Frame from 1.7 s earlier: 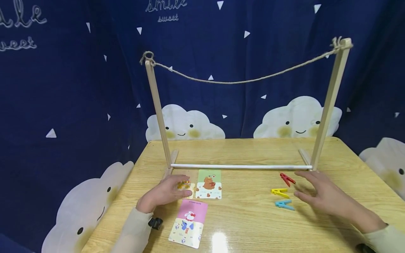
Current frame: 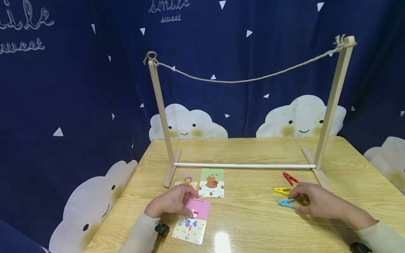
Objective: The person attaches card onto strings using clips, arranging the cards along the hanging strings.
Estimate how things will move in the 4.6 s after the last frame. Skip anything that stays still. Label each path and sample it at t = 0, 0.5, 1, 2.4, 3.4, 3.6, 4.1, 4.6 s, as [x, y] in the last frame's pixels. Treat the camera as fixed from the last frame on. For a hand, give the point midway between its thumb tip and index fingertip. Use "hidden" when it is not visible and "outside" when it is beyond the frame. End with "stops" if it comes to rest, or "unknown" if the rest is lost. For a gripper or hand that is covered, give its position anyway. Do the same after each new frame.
pink and yellow cartoon card: [191, 221] [191, 221] [192, 221] [199, 209] [197, 184] [197, 181] [197, 170] [196, 156]
blue clothespin: [287, 204] [287, 204] [288, 204] [286, 192] [280, 181] [279, 178] [277, 164] [261, 146]
left hand: [197, 207] [197, 209] [196, 206] [194, 188] [193, 169] [193, 165] [194, 154] [193, 142]
right hand: [292, 204] [292, 205] [294, 205] [292, 191] [282, 179] [280, 174] [277, 161] [264, 145]

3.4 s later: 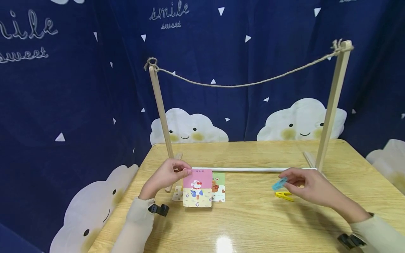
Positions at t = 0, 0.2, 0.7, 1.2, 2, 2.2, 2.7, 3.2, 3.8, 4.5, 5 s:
pink and yellow cartoon card: [197, 188] [198, 184] [197, 174] [196, 160] [199, 148] [199, 145] [198, 138] [196, 132] [193, 127] [193, 122] [193, 119]
blue clothespin: [280, 184] [280, 181] [277, 167] [261, 149] [245, 124] [240, 120] [233, 106] [229, 95] [223, 83] [215, 79] [212, 80]
left hand: [193, 172] [193, 169] [194, 157] [193, 146] [196, 135] [196, 131] [194, 122] [192, 116] [188, 109] [187, 103] [188, 100]
right hand: [283, 182] [281, 177] [277, 164] [264, 148] [248, 121] [244, 116] [237, 102] [234, 90] [229, 76] [221, 71] [218, 73]

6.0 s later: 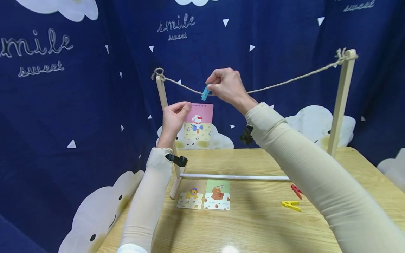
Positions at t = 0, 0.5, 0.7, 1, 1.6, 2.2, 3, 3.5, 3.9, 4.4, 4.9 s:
left hand: [193, 104] [194, 102] [194, 101] [195, 101] [196, 100] [196, 102] [192, 105] [191, 117] [196, 133] [201, 152] [200, 168]
right hand: [210, 85] [207, 88] [207, 88] [207, 90] [206, 90] [206, 89] [209, 85] [230, 97] [250, 120] [274, 148] [286, 169]

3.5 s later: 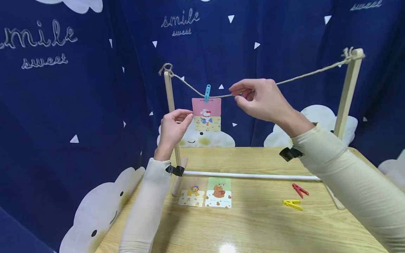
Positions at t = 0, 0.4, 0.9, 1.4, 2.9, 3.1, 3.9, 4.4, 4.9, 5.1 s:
left hand: [195, 114] [199, 130] [204, 150] [202, 165] [200, 178] [200, 179] [201, 184] stops
right hand: [235, 95] [255, 118] [278, 147] [289, 168] [292, 195] [293, 197] [295, 202] stops

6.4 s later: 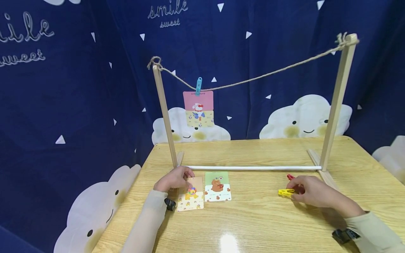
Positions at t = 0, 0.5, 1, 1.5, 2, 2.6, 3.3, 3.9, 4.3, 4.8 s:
orange and cream lion card: [191, 193] [191, 192] [191, 190] [191, 188] [192, 185] [198, 178] [202, 169] [208, 160] [214, 155] [223, 149]
yellow clothespin: [287, 193] [286, 192] [287, 189] [287, 185] [286, 184] [286, 179] [285, 172] [278, 160] [275, 148] [274, 128]
left hand: [195, 182] [195, 180] [196, 174] [196, 170] [197, 166] [201, 160] [203, 153] [207, 144] [211, 141] [221, 135]
right hand: [290, 194] [290, 194] [289, 189] [288, 183] [288, 182] [288, 176] [287, 170] [281, 157] [277, 144] [276, 123]

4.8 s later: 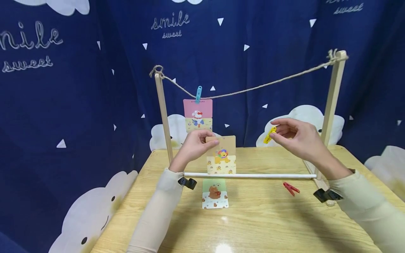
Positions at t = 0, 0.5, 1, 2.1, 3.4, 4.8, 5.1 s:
orange and cream lion card: [221, 155] [227, 148] [233, 142] [234, 129] [235, 121] stops
yellow clothespin: [270, 135] [268, 110] [258, 91] [240, 85] [237, 94] stops
left hand: [219, 142] [226, 136] [232, 129] [231, 116] [231, 109] stops
right hand: [272, 131] [272, 106] [262, 85] [244, 78] [240, 87] stops

